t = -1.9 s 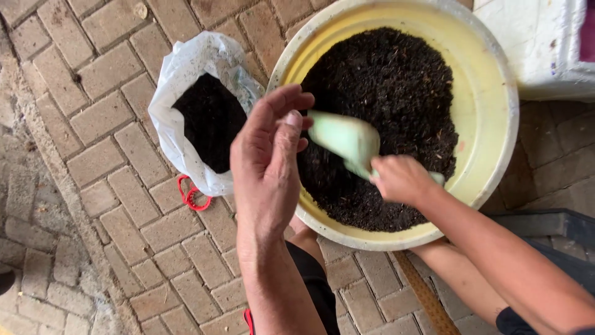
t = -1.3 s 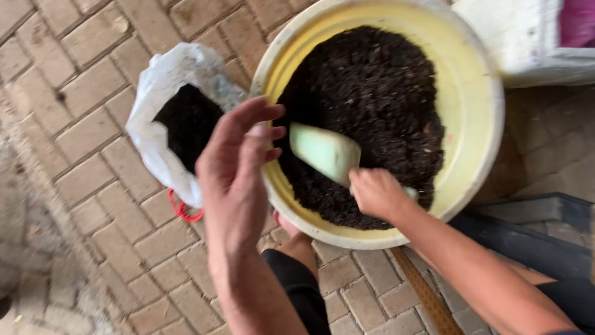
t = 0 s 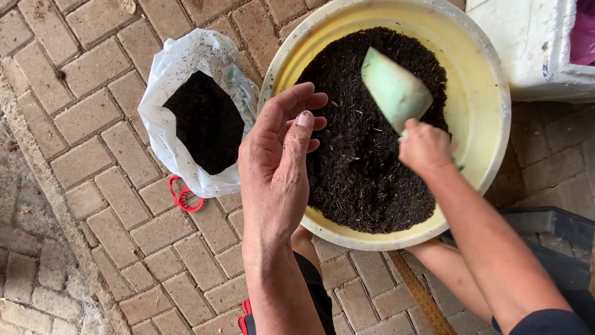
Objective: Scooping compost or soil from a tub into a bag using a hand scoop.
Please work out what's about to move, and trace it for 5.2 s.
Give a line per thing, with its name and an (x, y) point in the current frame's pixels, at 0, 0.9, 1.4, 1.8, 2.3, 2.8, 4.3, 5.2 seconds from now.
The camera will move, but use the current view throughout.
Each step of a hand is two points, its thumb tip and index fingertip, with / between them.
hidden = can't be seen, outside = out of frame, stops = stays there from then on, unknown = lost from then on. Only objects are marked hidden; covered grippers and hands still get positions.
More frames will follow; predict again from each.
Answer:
pale green plastic hand scoop: (400, 96) (344, 169) (330, 199) (338, 152) (375, 195) (397, 139) (371, 106) (352, 77)
left hand: (307, 114)/(309, 85) (298, 106)/(300, 80) (304, 107)/(304, 80) (298, 107)/(298, 80) (301, 111)/(303, 82) (296, 110)/(299, 81) (288, 150)/(262, 130) (278, 155)/(253, 136)
right hand: (410, 138)/(414, 133) (379, 192)/(373, 182) (363, 235)/(358, 225) (354, 194)/(355, 192) (412, 239)/(409, 220) (419, 185)/(417, 175) (392, 106)/(393, 109) (364, 72)/(366, 83)

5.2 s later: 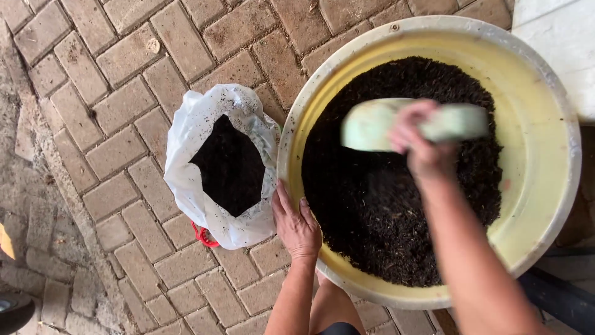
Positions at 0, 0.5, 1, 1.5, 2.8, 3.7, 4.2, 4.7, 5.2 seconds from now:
pale green plastic hand scoop: (383, 125) (390, 129) (388, 151) (393, 174) (350, 147) (399, 201) (395, 196) (376, 187) (361, 181)
right hand: (397, 120)/(399, 132) (421, 125)/(420, 136) (408, 139)/(405, 150) (418, 164)/(416, 176) (353, 148)/(354, 153) (414, 217)/(415, 225) (413, 196)/(414, 204) (389, 200)/(390, 202) (371, 193)/(371, 197)

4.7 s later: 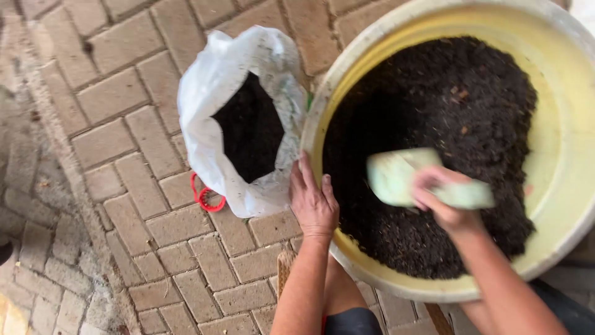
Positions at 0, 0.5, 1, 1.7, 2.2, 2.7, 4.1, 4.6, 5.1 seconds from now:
pale green plastic hand scoop: (406, 177) (389, 169) (402, 123) (443, 162) (434, 204) (418, 173) hidden (445, 208) (414, 180)
right hand: (418, 193)/(420, 195) (399, 183)/(397, 187) (425, 101)/(421, 113) (492, 151)/(488, 165) (478, 204)/(471, 209) (449, 160)/(448, 168) unknown

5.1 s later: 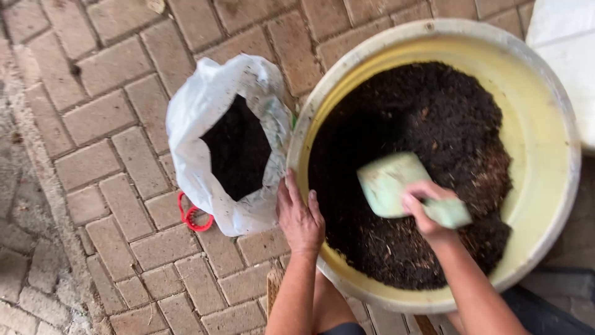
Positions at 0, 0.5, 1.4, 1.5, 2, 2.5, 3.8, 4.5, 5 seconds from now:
pale green plastic hand scoop: (398, 186) (409, 151) (390, 127) (388, 153) (386, 157) (386, 130) (487, 158) (415, 139) (416, 207)
right hand: (417, 185)/(412, 193) (441, 152)/(438, 159) (419, 118)/(422, 125) (418, 152)/(419, 159) (407, 155)/(406, 159) (407, 125)/(409, 132) (575, 162)/(541, 173) (456, 123)/(456, 137) (483, 189)/(467, 202)

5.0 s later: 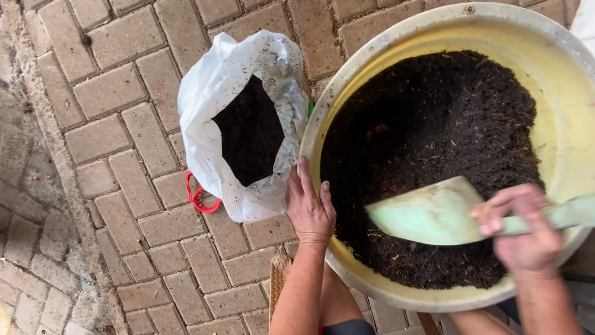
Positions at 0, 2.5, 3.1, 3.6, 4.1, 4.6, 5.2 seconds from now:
pale green plastic hand scoop: (439, 213) (524, 167) (425, 188) (431, 169) (250, 147) (259, 169) (266, 178)
white plastic bag of soil: (244, 127) (244, 127) (244, 127) (240, 141) (248, 137) (251, 139) (244, 147)
left hand: (326, 183)/(301, 159) (330, 179)/(305, 156) (298, 195)/(249, 178) (200, 184)/(189, 173) (250, 207)/(223, 189) (259, 196)/(229, 184) (267, 198)/(237, 177)
right hand: (518, 201)/(498, 213) outside (480, 219)/(486, 209) (492, 258)/(491, 225) (281, 194)/(279, 169) (303, 205)/(289, 183) (298, 221)/(283, 192)

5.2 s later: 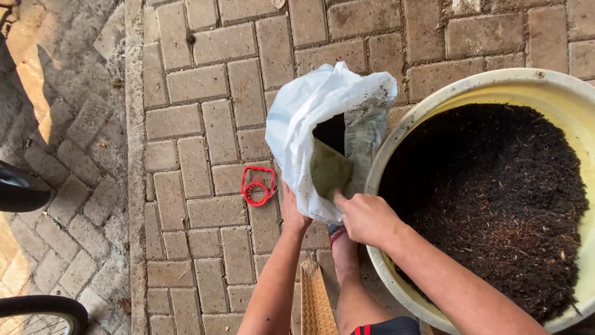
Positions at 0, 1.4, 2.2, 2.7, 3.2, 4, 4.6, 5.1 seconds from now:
pale green plastic hand scoop: (330, 172) (362, 154) (521, 270) (551, 265) (587, 260) (340, 161) (342, 153) (315, 131)
white plastic bag of soil: (325, 140) (349, 138) (349, 138) (349, 138) (349, 138) (327, 137) (330, 136) (324, 137)
left hand: (319, 193)/(297, 168) (348, 229)/(343, 213) (367, 193)/(352, 186) (365, 189)/(351, 187) (375, 198)/(363, 196) (320, 189)/(300, 165) (281, 173)/(283, 167) (280, 193)/(274, 180)
right hand: (351, 217)/(340, 189) (390, 228)/(375, 201) outside unknown

